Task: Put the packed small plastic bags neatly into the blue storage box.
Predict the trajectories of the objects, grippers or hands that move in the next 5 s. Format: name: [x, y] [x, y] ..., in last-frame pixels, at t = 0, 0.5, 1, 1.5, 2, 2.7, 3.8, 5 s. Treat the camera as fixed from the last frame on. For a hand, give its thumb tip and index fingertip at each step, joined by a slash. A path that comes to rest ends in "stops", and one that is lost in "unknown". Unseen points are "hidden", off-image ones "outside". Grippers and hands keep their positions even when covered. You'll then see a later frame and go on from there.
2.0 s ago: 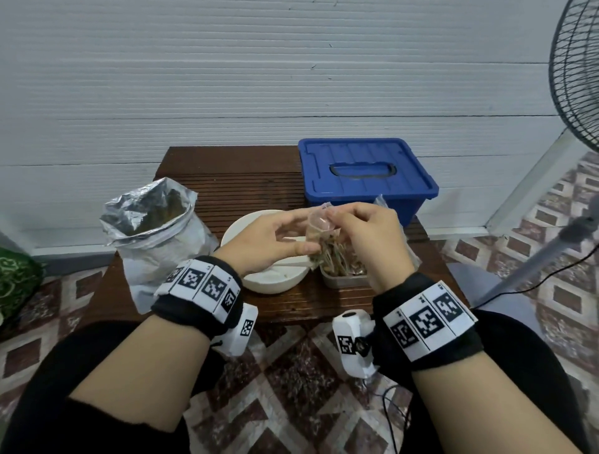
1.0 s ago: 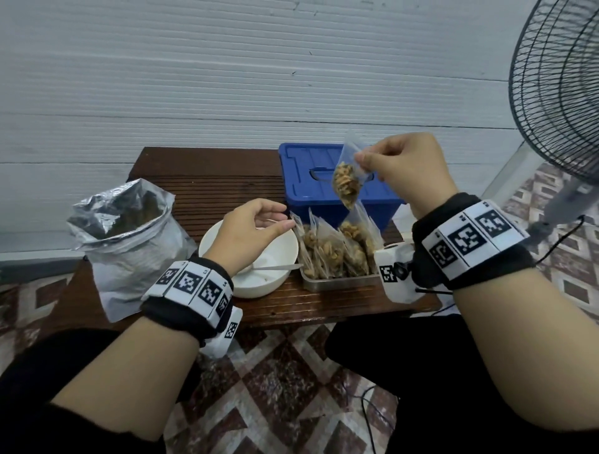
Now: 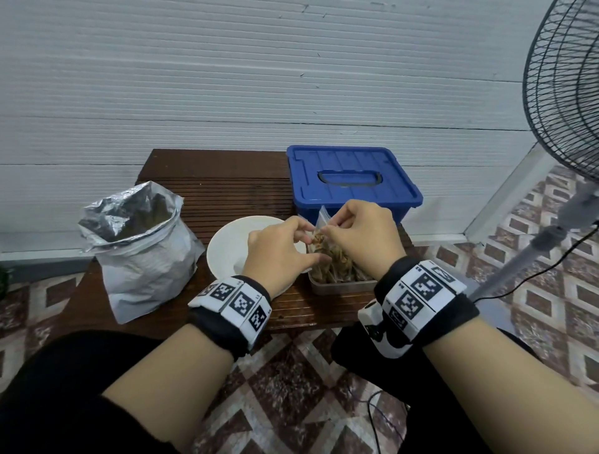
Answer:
silver foil pouch: [140, 249] [140, 249] [140, 249] [140, 249] [143, 243] [139, 256] [136, 244] [126, 235]
left hand: [331, 253]/[313, 230] [327, 250]/[311, 236] [309, 233]/[293, 224] [99, 168]/[103, 160] [104, 214]/[114, 223] [96, 217]/[97, 210] [110, 219]/[88, 207] [73, 218]/[47, 188]
right hand: [321, 227]/[330, 229] [318, 232]/[327, 224] [321, 211]/[327, 206] [212, 182]/[212, 184] [152, 187]/[169, 201] [159, 215]/[158, 177] [159, 217]/[174, 183] [189, 198]/[186, 167]

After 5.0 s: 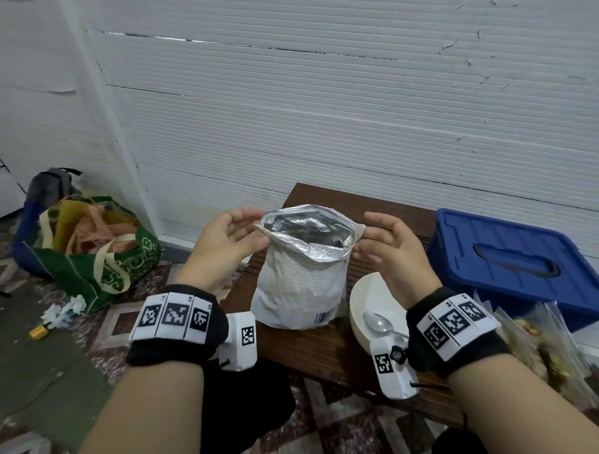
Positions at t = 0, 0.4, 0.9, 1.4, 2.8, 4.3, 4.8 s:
silver foil pouch: [304, 268] [309, 268] [305, 274] [306, 275] [303, 279] [313, 281] [319, 276]
left hand: [270, 243]/[261, 216] [264, 230]/[257, 230] [250, 222]/[242, 223] [262, 227]/[251, 214] [289, 236]/[271, 223] [319, 232]/[318, 230] [314, 221]/[317, 227]
right hand: [357, 248]/[362, 220] [364, 231]/[365, 230] [366, 225]/[366, 223] [360, 229]/[356, 234] [308, 228]/[313, 234] [392, 254]/[399, 241] [424, 350]/[452, 335]

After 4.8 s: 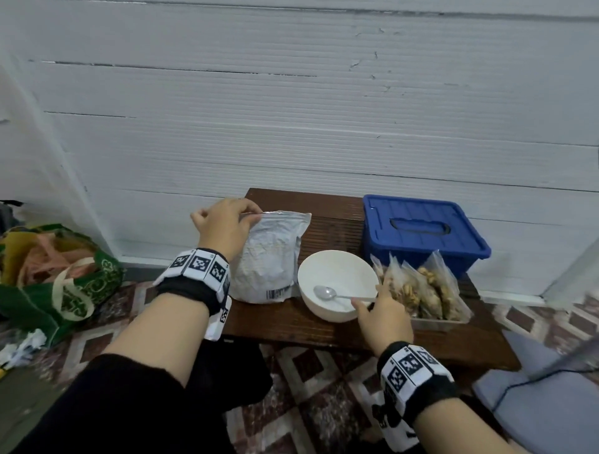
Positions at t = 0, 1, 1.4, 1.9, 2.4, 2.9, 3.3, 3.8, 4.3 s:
silver foil pouch: [269, 256] [264, 215] [274, 199] [279, 201] [283, 201] [272, 197] stops
white bowl: [337, 285] [301, 270] [271, 245] [264, 243] [272, 241] stops
metal spoon: [337, 295] [305, 283] [277, 258] [273, 256] stops
clear tray of packed bags: [426, 300] [426, 300] [426, 300] [426, 300] [426, 300] [426, 300] [417, 299] [401, 311] [389, 318]
left hand: [258, 212]/[261, 216] [252, 174]/[255, 176] [268, 166]/[269, 168] [273, 166]/[274, 161] [286, 180]/[282, 167] [368, 246]/[360, 244] [379, 260]/[388, 274] [366, 260]/[369, 276] [353, 247]/[354, 265]
right hand: [355, 300]/[377, 286] [335, 274]/[334, 270] [304, 244]/[303, 240] [295, 243]/[298, 231] [315, 241]/[314, 223] [452, 227]/[447, 229] [460, 276]/[454, 301] [457, 283]/[444, 304] [490, 272]/[482, 284]

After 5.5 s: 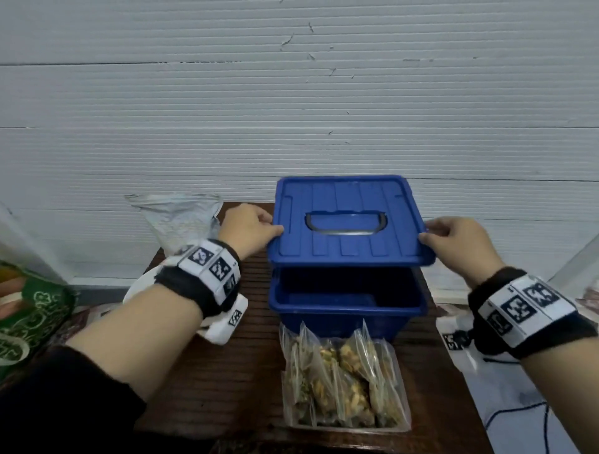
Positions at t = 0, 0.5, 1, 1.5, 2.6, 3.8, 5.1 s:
blue box lid with handle: [347, 221] [345, 153] [334, 204] [331, 221] [325, 216] stops
small zip bag of nuts: [357, 352] [357, 352] [357, 352] [357, 352] [357, 352] [332, 341] [335, 361]
left hand: [282, 227]/[271, 225] [298, 160]/[287, 162] [297, 212]/[284, 212] [295, 228]/[282, 233] [318, 262]/[306, 280] [321, 312]/[327, 311] [327, 332]/[328, 332]
right hand: [421, 235]/[424, 225] [397, 168]/[403, 165] [375, 219]/[384, 215] [371, 234]/[380, 233] [364, 298]/[374, 317] [361, 326]/[358, 330] [349, 341]/[348, 352]

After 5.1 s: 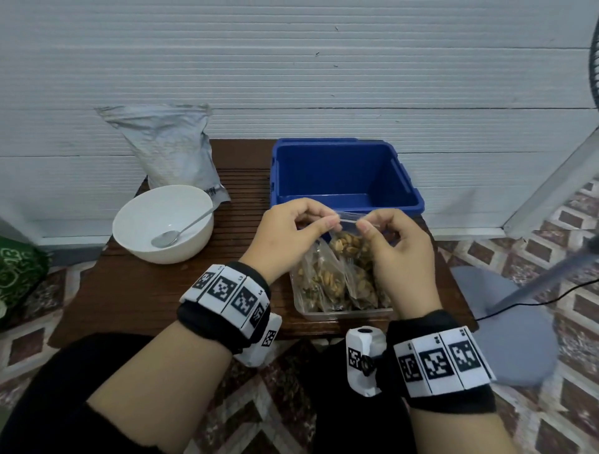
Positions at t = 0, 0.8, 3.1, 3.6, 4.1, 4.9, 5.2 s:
small zip bag of nuts: [347, 240] [338, 235] hidden hidden [362, 186] [363, 181] [363, 181]
left hand: [336, 219]/[338, 221] [331, 213]/[333, 213] [277, 164]/[269, 147] [277, 163]/[268, 148] [279, 162]/[268, 147] [309, 203]/[307, 197] [345, 231]/[349, 236]
right hand: [359, 224]/[360, 229] [344, 216]/[341, 220] unknown

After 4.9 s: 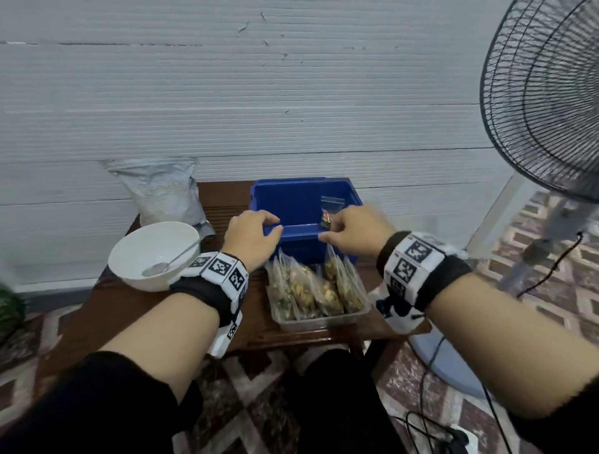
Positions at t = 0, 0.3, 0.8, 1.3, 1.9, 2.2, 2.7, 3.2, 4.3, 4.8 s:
small zip bag of nuts: [350, 286] [345, 280] [337, 270] [332, 267] [334, 255] [334, 244] [335, 226] [334, 226] [329, 200] [327, 212]
left hand: [280, 228]/[278, 224] [308, 248]/[311, 252] [318, 258]/[323, 248] [321, 249]/[323, 253] [336, 234]/[339, 237] [331, 224]/[334, 224] [331, 206]/[331, 205] [325, 207]/[327, 207] [263, 201]/[254, 189] [257, 207]/[254, 184]
right hand: [318, 235]/[339, 247] [332, 283]/[351, 280] [348, 267]/[348, 272] [349, 259]/[346, 260] [345, 246]/[345, 250] [344, 230]/[345, 231] [341, 209]/[342, 211] [337, 210]/[336, 212] [332, 189]/[329, 189] [331, 200]/[327, 201]

